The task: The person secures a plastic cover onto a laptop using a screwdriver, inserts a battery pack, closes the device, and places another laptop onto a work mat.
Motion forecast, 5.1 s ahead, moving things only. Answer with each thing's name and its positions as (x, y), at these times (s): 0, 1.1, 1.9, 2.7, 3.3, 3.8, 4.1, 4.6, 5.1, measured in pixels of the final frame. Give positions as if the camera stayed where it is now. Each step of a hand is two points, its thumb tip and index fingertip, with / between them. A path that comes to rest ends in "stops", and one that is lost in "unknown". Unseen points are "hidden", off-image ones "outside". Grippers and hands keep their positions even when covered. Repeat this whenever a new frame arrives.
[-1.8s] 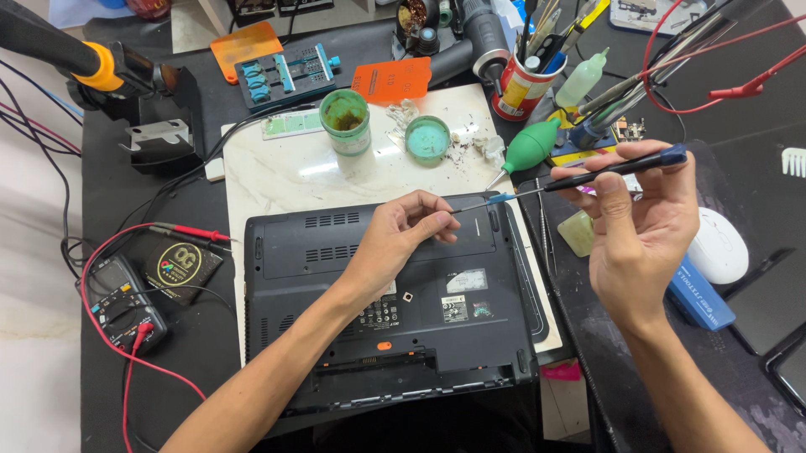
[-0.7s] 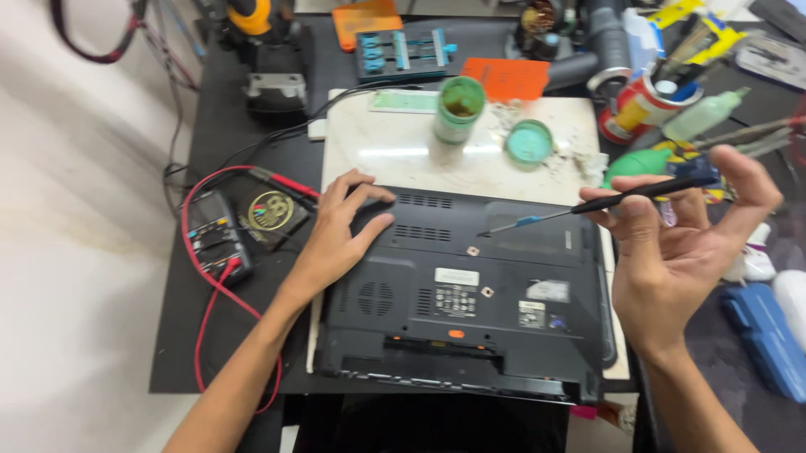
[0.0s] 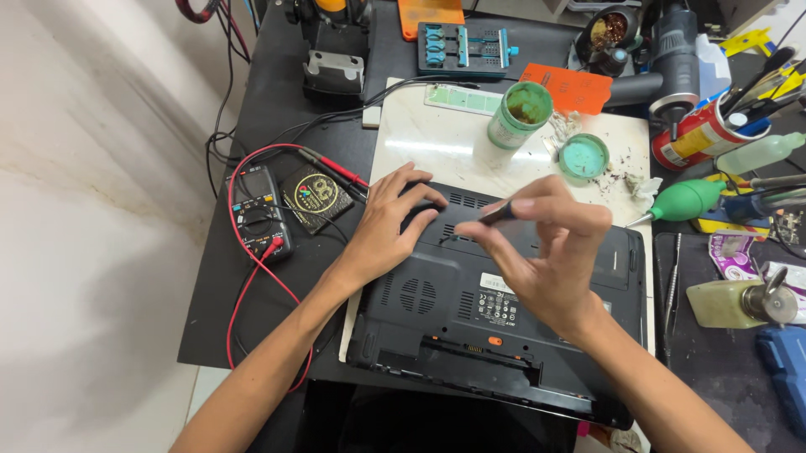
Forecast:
black precision screwdriver: (489, 219) (453, 213) (686, 220) (697, 220) (739, 218) (751, 221) (752, 222) (735, 237) (617, 240)
left hand: (432, 218)/(439, 205) (433, 220)/(444, 206) (609, 227)/(611, 210) (604, 236)/(601, 234) (586, 209)/(585, 222) (587, 212)/(586, 227) (591, 215)/(587, 229) (569, 178)/(576, 196) (555, 164)/(566, 190)
right hand: (466, 231)/(529, 193) (460, 241)/(492, 201) (725, 207)/(744, 206) (722, 212)/(745, 210) (804, 212)/outside outside outside (752, 228)/outside (614, 246)/(674, 225)

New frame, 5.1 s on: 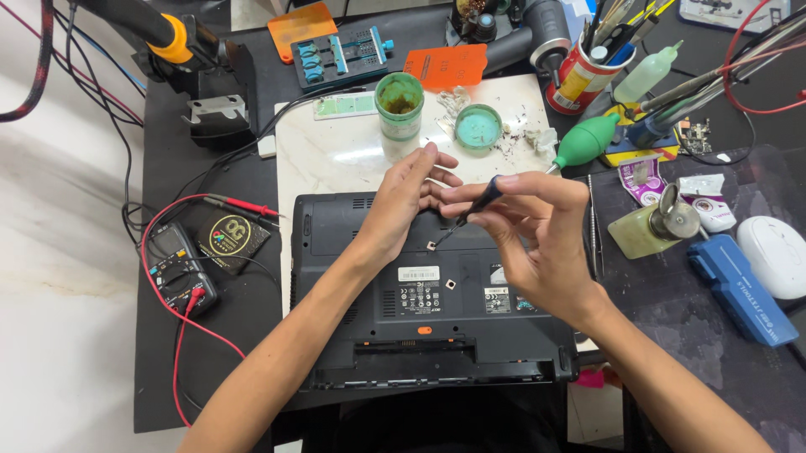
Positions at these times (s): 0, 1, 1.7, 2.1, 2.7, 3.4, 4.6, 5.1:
black precision screwdriver: (471, 211) (455, 202) (464, 202) (468, 161) (465, 166) (429, 187) stops
left hand: (427, 148)/(454, 167) (425, 144)/(452, 163) (422, 146)/(449, 165) (434, 156)/(420, 169) (410, 165)/(436, 137) (413, 146)/(372, 97) (372, 124)/(350, 114) (358, 121)/(340, 122)
right hand: (478, 216)/(506, 184) (455, 200)/(479, 165) (475, 189)/(512, 147) (489, 168)/(494, 140) (481, 182)/(476, 162) (447, 218)/(447, 203) (455, 224)/(463, 209) (457, 224)/(460, 216)

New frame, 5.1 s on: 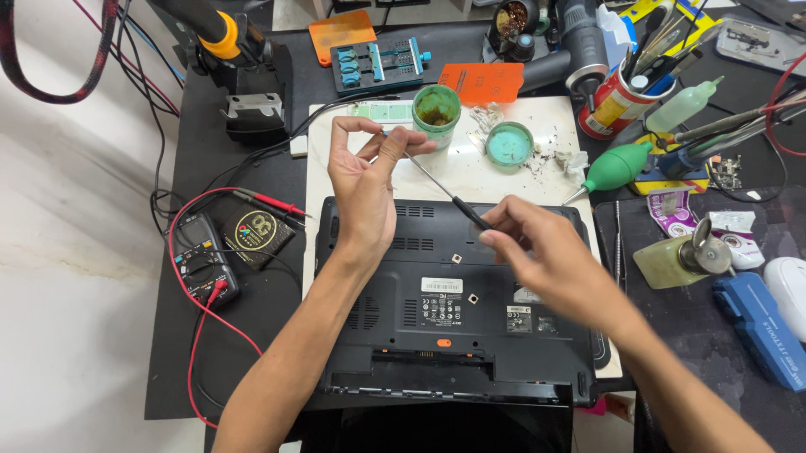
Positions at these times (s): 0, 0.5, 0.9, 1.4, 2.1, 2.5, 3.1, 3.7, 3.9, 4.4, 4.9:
black precision screwdriver: (458, 204) (452, 213) (467, 198) (506, 253) hidden hidden hidden hidden hidden hidden hidden
left hand: (398, 130)/(379, 129) (393, 132)/(378, 137) (429, 149)/(427, 126) (510, 242)/(513, 244) (523, 264)/(515, 241) (530, 278)/(525, 257) (539, 291)/(539, 269) (543, 306)/(543, 283) (541, 309)/(539, 285) (539, 312)/(530, 289) (539, 309)/(531, 285)
right hand: (485, 239)/(487, 231) (481, 241)/(474, 249) (481, 231)/(484, 227) (548, 187)/(585, 136) outside (742, 43)/(747, 45) outside (621, 287)/(642, 287) (634, 292)/(649, 296) outside (702, 53)/(702, 57)

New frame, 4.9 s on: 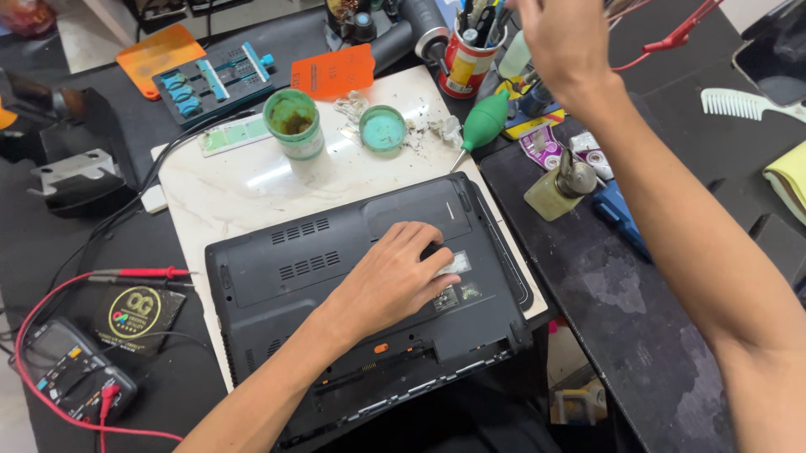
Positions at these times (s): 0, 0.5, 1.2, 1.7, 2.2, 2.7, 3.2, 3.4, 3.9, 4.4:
yellowish dispenser bottle with metal cap: (559, 190) (559, 190) (586, 174) (665, 123) (654, 127) stops
blue plastic tool case: (621, 220) (621, 220) (621, 220) (621, 220) (638, 209) (637, 236) (623, 248) stops
left hand: (455, 284)/(441, 264) (456, 278)/(448, 258) (456, 271)/(454, 255) (455, 266)/(455, 252) (457, 269)/(457, 253) (456, 273)/(453, 256) (541, 300)/(548, 282) (616, 347)/(629, 331) (637, 363)/(661, 351) (701, 376)/(716, 338)
right hand: outside/(524, 4) (575, 76)/(582, 63) (583, 193)/(632, 151) (652, 133)/(717, 87) (627, 200)/(666, 164) (627, 250)/(664, 216) (631, 325)/(675, 276) (645, 387)/(669, 343) outside outside

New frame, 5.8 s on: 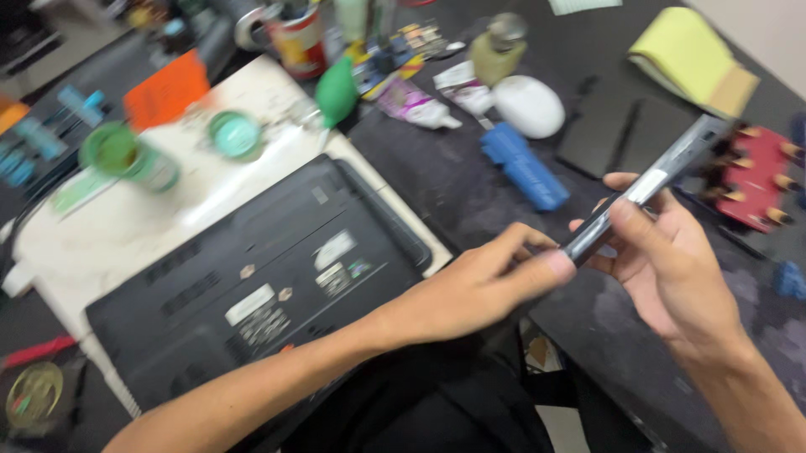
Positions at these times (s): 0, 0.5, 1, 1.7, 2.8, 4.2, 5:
black Acer laptop: (264, 308) (264, 308) (264, 308) (264, 308) (264, 308) (252, 325) (146, 184)
long black laptop battery pack: (623, 208) (247, 314) (205, 434) (224, 444) (225, 451) (219, 444) outside
left hand: (546, 278)/(543, 252) (252, 352)/(264, 293) (238, 432)/(242, 386) (266, 447)/(227, 403) outside/(225, 411) (256, 437)/(211, 420) outside
right hand: (620, 209)/(610, 182) (418, 308)/(413, 276) (333, 375)/(285, 348) (336, 388)/(297, 353) (336, 398)/(295, 359) (336, 382)/(295, 357) (237, 153)/(258, 26)

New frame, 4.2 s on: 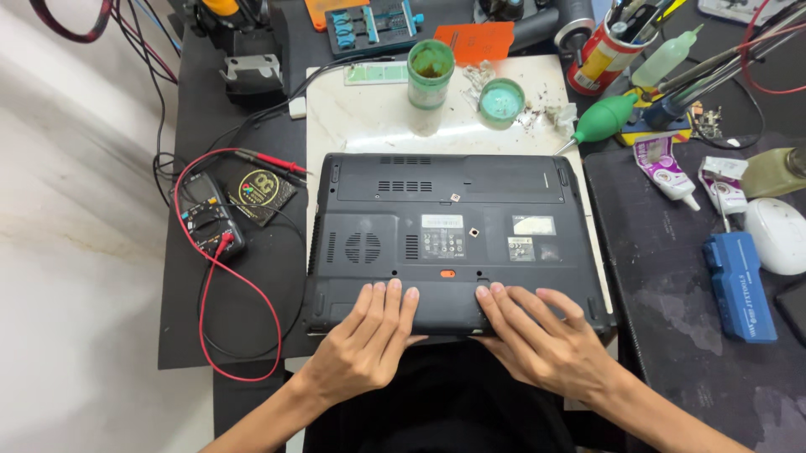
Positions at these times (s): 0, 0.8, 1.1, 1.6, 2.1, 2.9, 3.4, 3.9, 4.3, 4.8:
black Acer laptop: (451, 244) (493, 89) (497, 88) (495, 88) (483, 94) (454, 143) outside outside outside outside
long black laptop battery pack: (446, 307) (495, 36) (502, 38) (506, 21) (496, 30) (451, 153) (798, 436) hidden hidden hidden
left hand: (417, 326)/(407, 287) (452, 44)/(408, 41) (472, 71)/(440, 20) (385, 165)/(417, 135) (337, 145)/(314, 98) (344, 149)/(341, 120) unknown
right hand: (488, 334)/(485, 291) (607, 109)/(743, 22) (601, 111)/(632, 65) (610, 95)/(628, 56) (601, 105)/(619, 69) (628, 162)/(635, 120) outside outside outside outside

